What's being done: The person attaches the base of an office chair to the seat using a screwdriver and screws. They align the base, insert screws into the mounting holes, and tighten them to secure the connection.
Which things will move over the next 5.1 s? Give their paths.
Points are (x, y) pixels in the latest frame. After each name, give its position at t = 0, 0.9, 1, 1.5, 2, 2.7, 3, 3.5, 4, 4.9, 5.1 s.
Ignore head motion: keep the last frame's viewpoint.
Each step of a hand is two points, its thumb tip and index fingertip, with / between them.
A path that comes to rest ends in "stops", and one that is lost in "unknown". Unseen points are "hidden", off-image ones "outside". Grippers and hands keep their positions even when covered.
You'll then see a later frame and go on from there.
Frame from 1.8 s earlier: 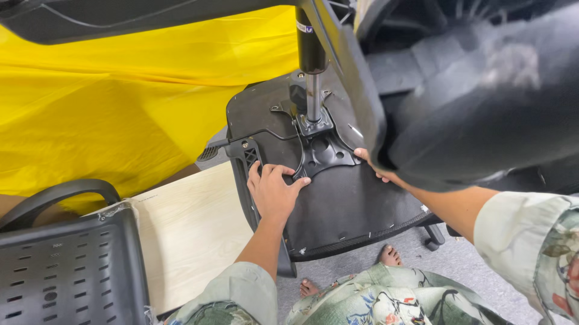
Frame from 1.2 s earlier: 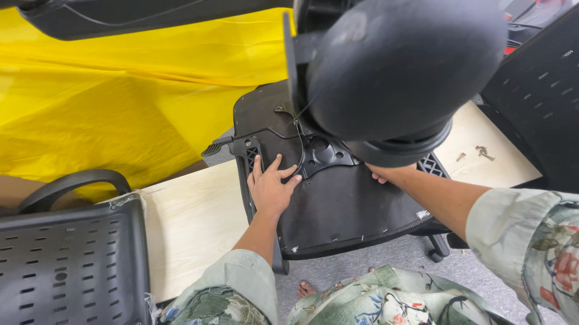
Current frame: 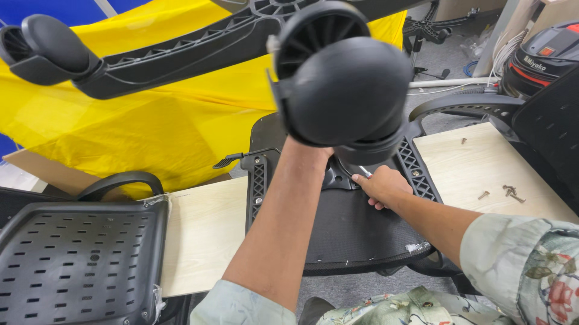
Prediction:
black wheeled chair base with gas lift and mounting plate: (294, 45) (297, 64) (296, 65) (298, 67) (296, 68) (296, 71) (294, 69) (294, 69) (294, 69) (291, 70) (290, 73)
black chair seat with armrests: (339, 190) (339, 190) (339, 190) (339, 190) (339, 190) (339, 190) (328, 187) (323, 193) stops
screwdriver with red and black handle: (373, 177) (368, 171) (368, 169) (369, 171) (368, 173) (374, 170) (415, 162) (444, 202) (448, 204) (371, 177) (372, 180)
left hand: (295, 42)/(330, 42) (294, 206)/(274, 187) (291, 219)/(276, 191) (296, 220)/(285, 197) (294, 222)/(286, 199) (296, 224)/(286, 202) (283, 227)/(238, 206) (274, 234)/(242, 234) (274, 237)/(245, 240) (299, 213)/(285, 202) (299, 215)/(285, 205)
right hand: (354, 177)/(371, 194) (351, 182)/(372, 193) (350, 183)/(370, 193) (352, 184)/(371, 194) (351, 185)/(370, 197) (357, 179)/(370, 186) (393, 171)/(417, 169) (410, 201)/(442, 222) (416, 206)/(448, 224) (357, 188)/(356, 189) (362, 193)/(357, 191)

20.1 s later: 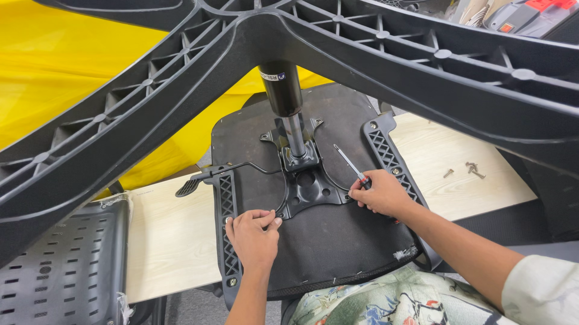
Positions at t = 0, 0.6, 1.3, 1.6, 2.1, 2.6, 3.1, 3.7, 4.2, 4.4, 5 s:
screwdriver with red and black handle: (365, 181) (363, 181) (365, 181) (365, 182) (366, 182) (364, 181) (377, 187) (477, 219) (468, 202) (466, 200) (481, 189)
right hand: (353, 192)/(355, 195) (352, 193)/(355, 195) (357, 192)/(354, 193) (357, 193)/(354, 194) (358, 194)/(355, 193) (354, 193)/(354, 193) (361, 182)/(362, 187) (469, 210)/(470, 215) (465, 200)/(466, 204) (468, 196)/(465, 199) (491, 188)/(482, 186)

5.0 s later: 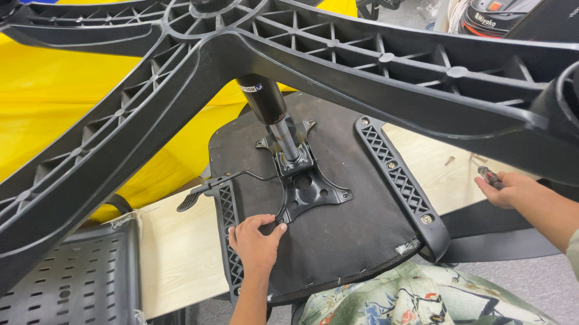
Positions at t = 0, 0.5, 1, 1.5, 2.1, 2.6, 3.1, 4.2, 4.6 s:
screwdriver with red and black handle: (488, 175) (479, 179) (468, 194) (454, 199) (444, 201) (440, 194) (435, 164) (390, 173) (409, 160)
small metal screw: hidden (468, 161) (458, 171) (443, 179) (430, 180) (421, 172) (412, 131) (349, 164) (364, 156)
right hand: (498, 174)/(488, 172) (488, 178)/(480, 177) (479, 194)/(467, 194) (464, 198)/(455, 199) (454, 202)/(446, 201) (450, 200)/(444, 197) (450, 176)/(438, 174) (420, 177)/(410, 172) (445, 162)/(435, 162)

